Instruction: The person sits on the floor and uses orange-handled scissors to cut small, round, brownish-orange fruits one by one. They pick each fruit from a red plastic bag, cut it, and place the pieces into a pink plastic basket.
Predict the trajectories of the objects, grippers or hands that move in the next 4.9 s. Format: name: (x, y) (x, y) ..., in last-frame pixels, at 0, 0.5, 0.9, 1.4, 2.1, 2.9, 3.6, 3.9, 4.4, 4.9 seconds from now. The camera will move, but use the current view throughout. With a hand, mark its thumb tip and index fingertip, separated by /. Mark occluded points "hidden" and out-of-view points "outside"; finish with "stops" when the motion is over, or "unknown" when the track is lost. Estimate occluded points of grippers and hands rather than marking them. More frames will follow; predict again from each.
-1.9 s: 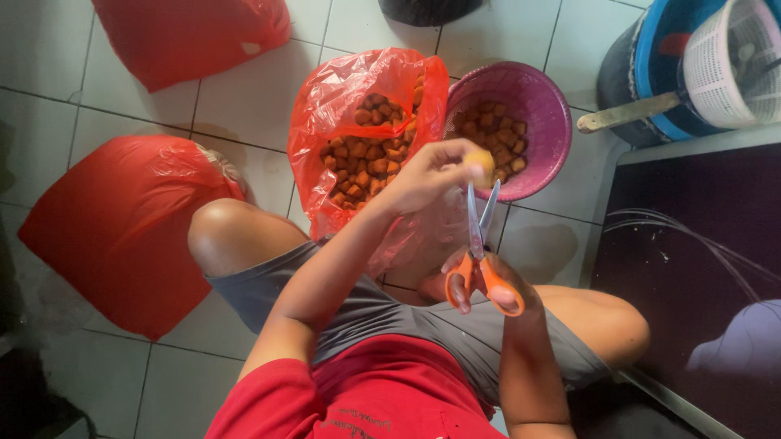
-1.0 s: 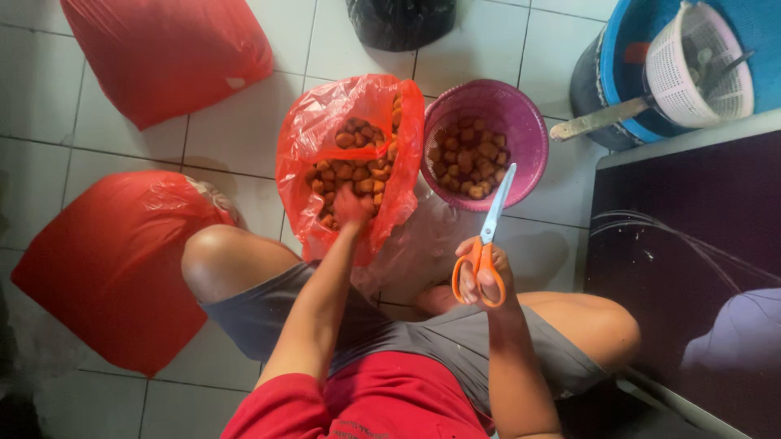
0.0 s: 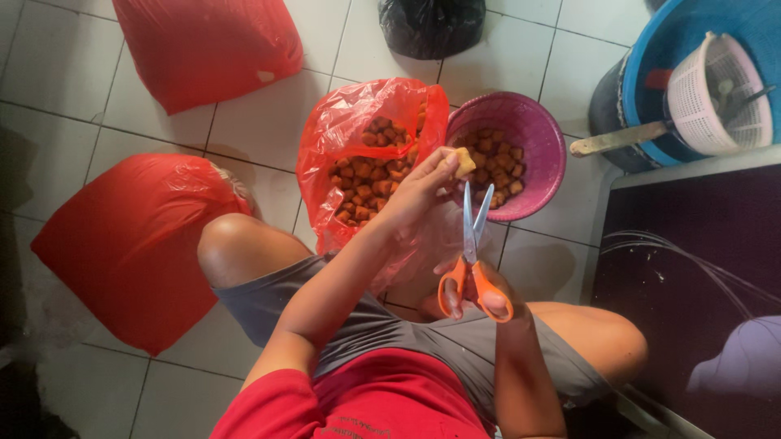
orange-handled scissors: (470, 254) (488, 248) (497, 252) (497, 259) (531, 239) (454, 248) (488, 244) (520, 240) (513, 244) (473, 241)
small brownish-orange fruit: (463, 162) (471, 200) (503, 172) (507, 217) hidden hidden hidden hidden hidden hidden
small brownish-orange fruit: hidden hidden hidden hidden hidden (427, 165) (459, 194) hidden hidden hidden
left hand: (453, 159)/(464, 165) (476, 197)/(480, 205) (495, 164)/(514, 155) (500, 208)/(503, 168) (380, 201)/(359, 174) (419, 168)/(429, 161) (462, 196)/(463, 178) (496, 207)/(499, 183) (380, 179)/(367, 165) (388, 175)/(386, 176)
right hand: (499, 299)/(441, 268) (484, 282)/(466, 261) (519, 296)/(466, 267) (506, 277)/(470, 269) (539, 274)/(506, 247) (483, 285)/(430, 265) (475, 283)/(462, 259) (521, 278)/(493, 252) (516, 280)/(488, 258) (474, 273)/(450, 258)

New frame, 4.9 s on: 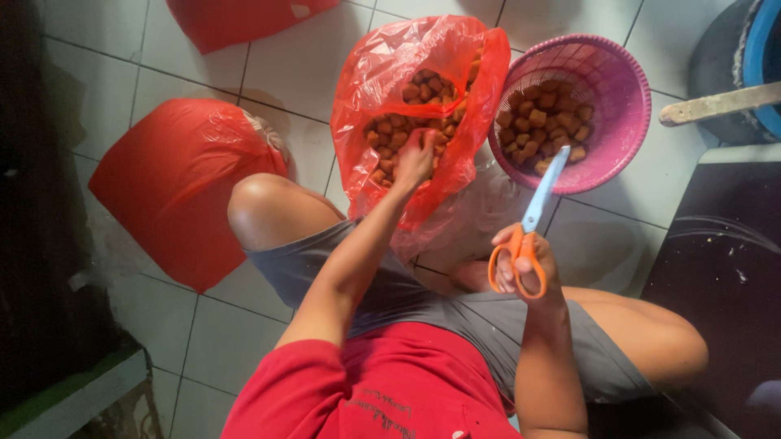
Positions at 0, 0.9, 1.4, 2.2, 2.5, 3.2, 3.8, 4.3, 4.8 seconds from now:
orange-handled scissors: (528, 224) (517, 248) (562, 245) (521, 235) (498, 250) (517, 244) (569, 237) (540, 216) (509, 226)
small brownish-orange fruit: hidden hidden hidden hidden (482, 143) (511, 194) hidden hidden hidden
left hand: (434, 133)/(432, 133) (518, 197)/(535, 206) (487, 121)/(486, 107) (430, 146)/(421, 141) (471, 134)/(492, 138) (509, 206)/(510, 196) (425, 160)/(408, 141) (425, 171)/(421, 159) (462, 141)/(473, 148)
right hand: (525, 262)/(498, 240) (525, 296)/(491, 259) (557, 295)/(525, 255) (524, 278)/(490, 250) (526, 299)/(463, 262) (495, 281)/(486, 258) (575, 287)/(537, 252) (537, 263)/(508, 232) (511, 273)/(481, 244)

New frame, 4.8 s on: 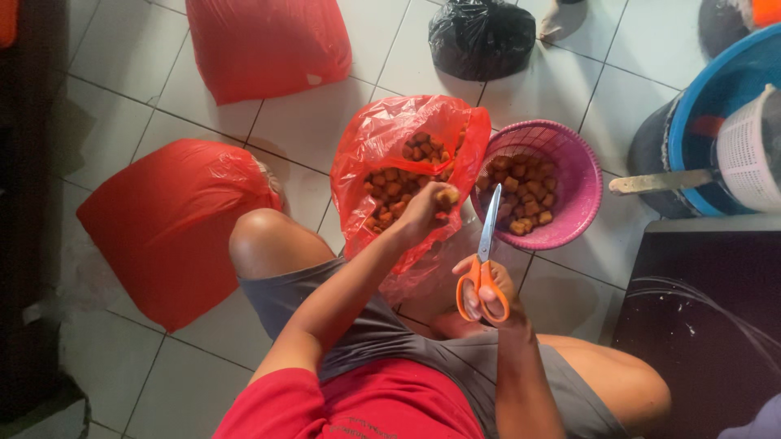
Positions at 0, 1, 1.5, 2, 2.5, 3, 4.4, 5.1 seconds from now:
orange-handled scissors: (483, 254) (477, 264) (476, 268) (537, 264) (545, 265) (484, 261) (556, 269) (521, 258)
small brownish-orange fruit: (448, 196) (480, 178) (484, 200) (488, 190) hidden hidden hidden hidden
left hand: (442, 187)/(451, 193) (473, 179)/(484, 158) (481, 199)/(486, 165) (499, 189)/(495, 164) (416, 201)/(406, 182) (443, 221)/(442, 214) (474, 192)/(483, 189) (423, 224)/(422, 199)
right hand: (486, 293)/(459, 271) (492, 307)/(448, 278) (496, 311)/(446, 280) (522, 303)/(507, 277) (547, 303)/(517, 274) (507, 303)/(460, 276) (554, 308)/(527, 275) (517, 296)/(494, 269)

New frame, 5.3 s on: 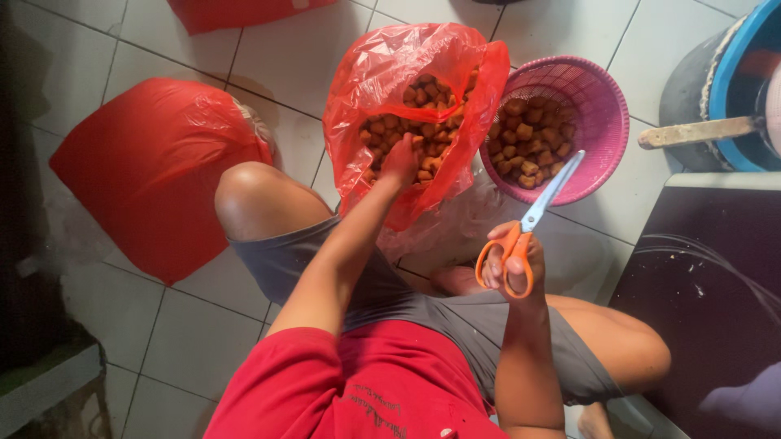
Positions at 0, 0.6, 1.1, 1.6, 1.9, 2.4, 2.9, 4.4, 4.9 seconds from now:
orange-handled scissors: (527, 223) (501, 239) (510, 245) (547, 235) (549, 227) (616, 224) (589, 230) (547, 244) (585, 255)
small brownish-orange fruit: hidden (517, 165) (525, 150) (533, 160) (582, 139) hidden hidden hidden hidden
small brownish-orange fruit: hidden hidden hidden hidden hidden hidden hidden (556, 194) (537, 185)
left hand: (421, 149)/(415, 139) (517, 160)/(535, 164) (526, 147)/(546, 145) (531, 156)/(537, 170) (564, 137)/(574, 122) (485, 130)/(493, 123) (516, 168)/(515, 160) (548, 184)/(561, 191) (453, 142)/(454, 139)
right hand: (520, 263)/(496, 234) (528, 280)/(461, 246) (537, 298)/(472, 254) (527, 281)/(514, 242) (551, 267)/(513, 230) (622, 258)/(578, 221) (582, 256)/(551, 231) (530, 278)/(519, 252) (579, 297)/(552, 256)

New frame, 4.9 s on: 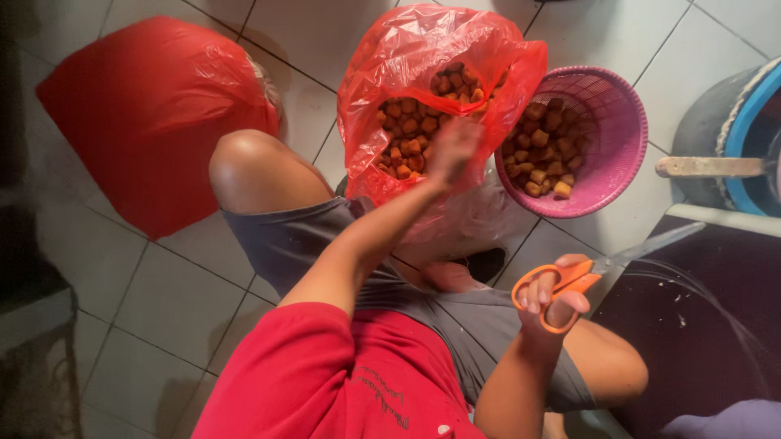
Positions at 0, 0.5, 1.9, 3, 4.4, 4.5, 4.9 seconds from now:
orange-handled scissors: (599, 267) (532, 247) (554, 252) (518, 243) (547, 246) (527, 251) (500, 259)
small brownish-orange fruit: hidden hidden hidden hidden (576, 175) (571, 167) (530, 156)
left hand: (476, 130)/(476, 128) (454, 146)/(444, 150) (428, 143)/(420, 128) (433, 162)/(434, 144) (589, 152)/(588, 165) (576, 147)/(583, 167) (531, 145)/(546, 154)
right hand: (587, 308)/(564, 263) (534, 294)/(494, 247) (547, 298)/(519, 260) (509, 288)/(485, 255) (533, 282)/(514, 250) (520, 292)/(493, 256) (510, 316)/(463, 263)

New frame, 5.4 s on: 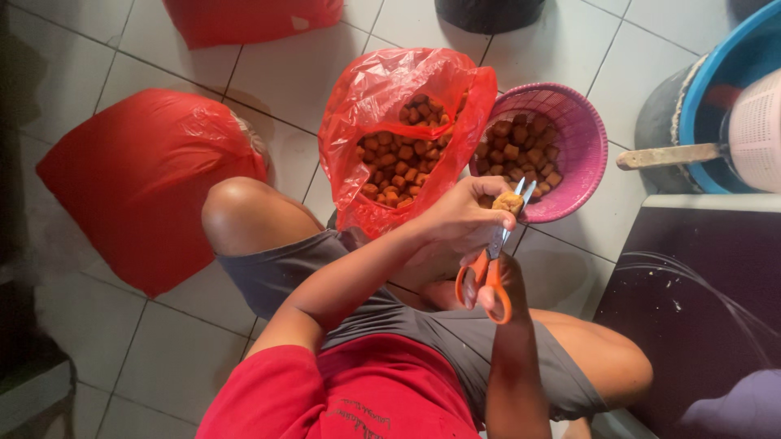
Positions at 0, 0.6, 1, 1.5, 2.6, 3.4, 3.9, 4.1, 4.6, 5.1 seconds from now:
orange-handled scissors: (494, 250) (558, 257) (471, 261) (486, 258) (543, 253) (497, 243) (504, 245) (581, 239) (596, 275) (583, 267)
small brownish-orange fruit: hidden hidden (481, 168) (501, 210) hidden hidden hidden hidden hidden hidden
left hand: (514, 223)/(513, 214) (559, 173)/(562, 159) (471, 161)/(478, 144) (500, 209)/(510, 178) (423, 192)/(417, 173) (411, 189)/(410, 177) (455, 159)/(452, 145) (479, 184)/(479, 168) (553, 207)/(550, 203) (551, 194)/(547, 195)
right hand: (489, 298)/(465, 262) (557, 294)/(527, 259) (486, 305)/(441, 273) (488, 303)/(457, 265) (534, 291)/(512, 264) (488, 281)/(469, 258) (521, 288)/(472, 253) (570, 271)/(544, 236) (574, 294)/(559, 274) (570, 289)/(545, 267)

